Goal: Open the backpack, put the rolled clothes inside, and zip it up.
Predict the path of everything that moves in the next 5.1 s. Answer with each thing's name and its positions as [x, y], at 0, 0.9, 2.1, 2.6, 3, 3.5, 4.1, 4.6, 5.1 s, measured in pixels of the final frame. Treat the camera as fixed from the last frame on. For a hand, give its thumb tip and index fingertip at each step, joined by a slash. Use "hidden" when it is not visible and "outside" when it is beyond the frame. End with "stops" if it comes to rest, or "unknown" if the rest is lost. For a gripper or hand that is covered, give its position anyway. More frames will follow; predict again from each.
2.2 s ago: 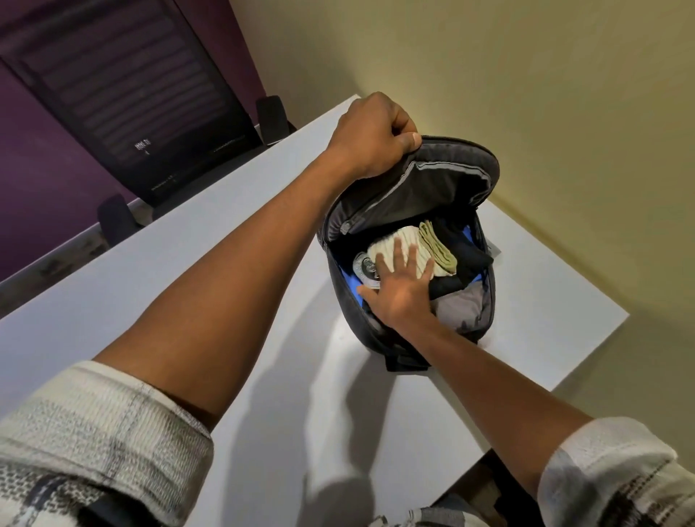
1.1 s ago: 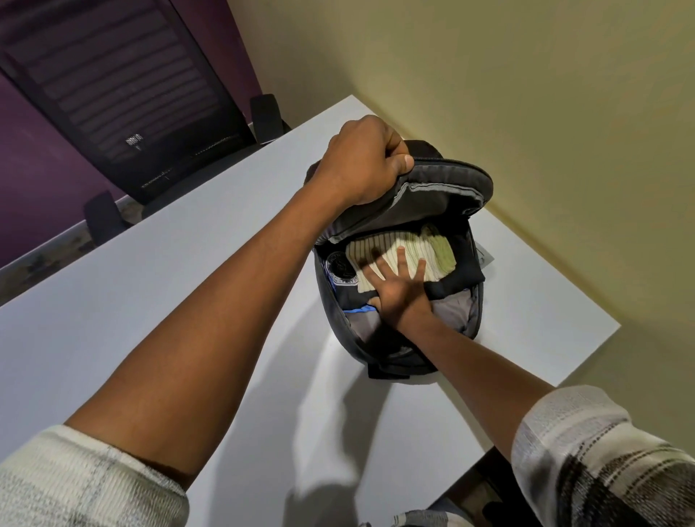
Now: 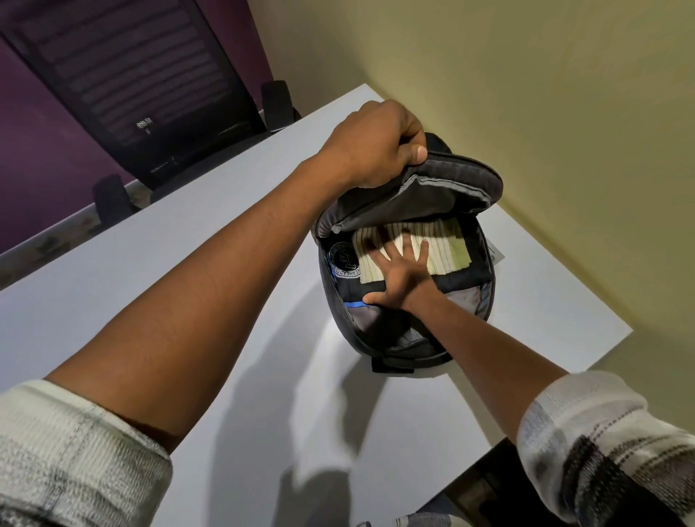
black and gray backpack with blue stripe: [406, 255] [397, 259] [388, 271] stops
stack of folded cream, green and black clothes: [408, 259] [419, 301] hidden hidden hidden hidden hidden hidden hidden
left hand: [421, 154]/[414, 163] [419, 271]/[415, 277] [471, 264]/[476, 258] [467, 242]/[482, 242] [473, 247]/[480, 248] [469, 242]/[469, 248] [471, 302]/[480, 301] [468, 293]/[468, 302] [468, 339]/[461, 339]
right hand: [365, 298]/[373, 253] [488, 311]/[478, 304] [491, 275]/[483, 267] [479, 264]/[478, 262] [485, 265]/[481, 264] [500, 301]/[489, 296] [499, 325]/[484, 319] [490, 357]/[476, 356] [477, 372]/[470, 368]

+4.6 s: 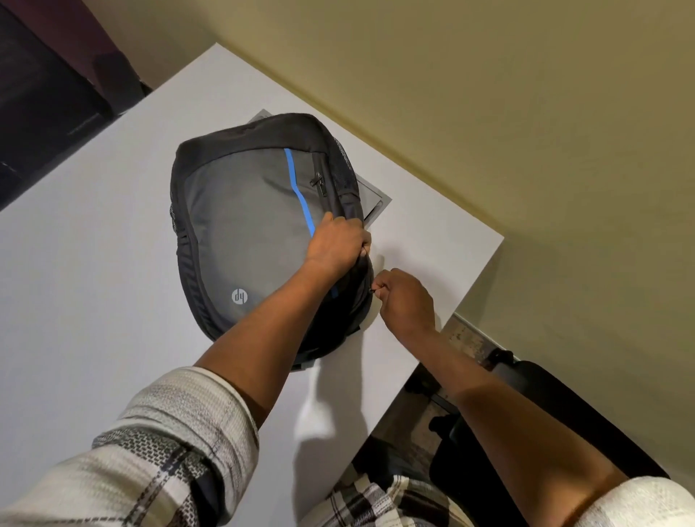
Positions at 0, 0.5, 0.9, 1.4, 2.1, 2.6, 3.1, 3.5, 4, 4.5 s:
black and gray backpack with blue stripe: [269, 234] [269, 237] [269, 243] [267, 245] [266, 247] [265, 250] [276, 254] [276, 258] [279, 252] [281, 249]
left hand: [357, 241]/[361, 249] [363, 283]/[357, 285] [365, 322]/[360, 323] [358, 315]/[355, 324] [329, 339]/[327, 346] [302, 360]/[300, 371] [275, 364]/[268, 377] [259, 366]/[252, 381] [239, 359]/[237, 368] [185, 304]/[191, 306]
right hand: [388, 294]/[375, 297] [380, 311]/[373, 309] [374, 317]/[367, 312] [367, 300]/[366, 317] [361, 303]/[363, 315] [333, 328]/[336, 351] [341, 326]/[339, 337] [313, 345]/[322, 352] [294, 349]/[294, 344] [292, 353]/[294, 346]

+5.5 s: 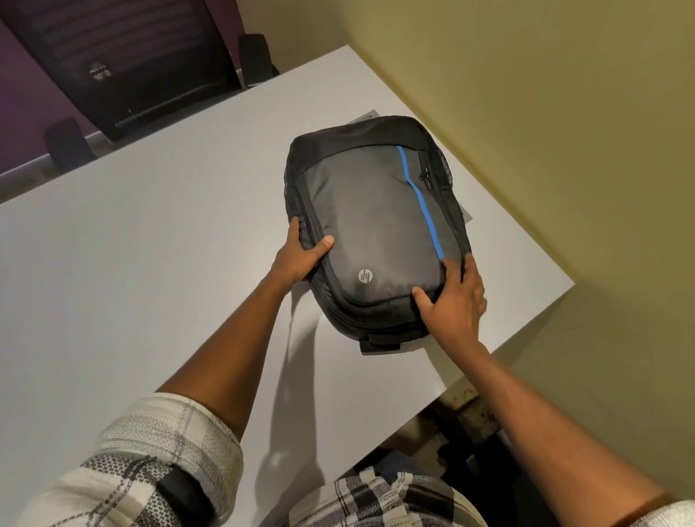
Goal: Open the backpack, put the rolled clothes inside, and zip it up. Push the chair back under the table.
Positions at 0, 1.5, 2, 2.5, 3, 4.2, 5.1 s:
black and gray backpack with blue stripe: [377, 228] [406, 186] stops
black mesh-back office chair: [505, 484] [505, 484] [505, 484] [505, 484] [505, 484] outside outside
left hand: [332, 235]/[296, 216] [384, 224]/[352, 202] [378, 302]/[347, 252] [489, 504]/[459, 406] outside outside outside
right hand: [416, 292]/[441, 264] [474, 234]/[501, 207] [466, 323]/[510, 288] outside/[637, 515] outside outside outside

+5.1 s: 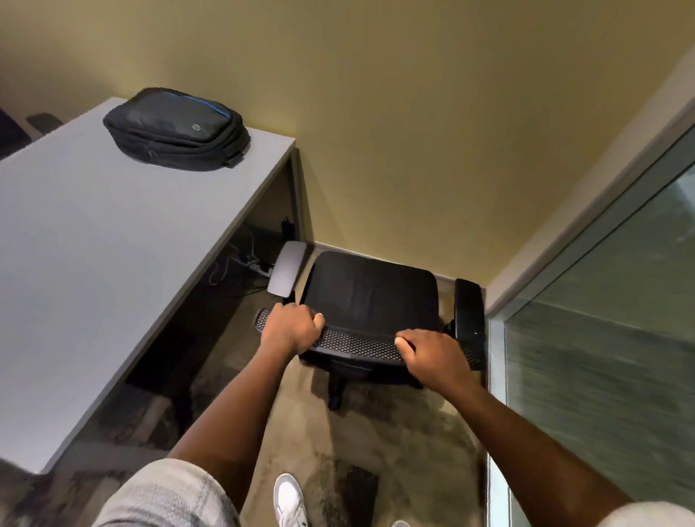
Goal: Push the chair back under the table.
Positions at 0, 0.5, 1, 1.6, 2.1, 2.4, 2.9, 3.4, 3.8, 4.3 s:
black mesh-back office chair: [367, 324] [372, 365] [343, 365] [284, 328] [251, 301] [249, 287] [257, 261] [238, 259] [222, 257] [202, 263]
left hand: [321, 312]/[306, 332] [310, 363]/[296, 391] [281, 380]/[274, 412] [225, 351]/[228, 379] [203, 328]/[217, 350] [207, 314]/[222, 333] [219, 287]/[238, 300] [186, 285]/[204, 302] [166, 282]/[182, 301] [143, 292]/[160, 303]
right hand: [404, 335]/[406, 342] [412, 363]/[421, 374] [383, 346]/[388, 352] [316, 297]/[327, 302] [282, 266]/[291, 271] [276, 247]/[285, 252] [272, 224]/[283, 228] [245, 220]/[257, 227] [226, 216]/[241, 221] [208, 222]/[222, 227]

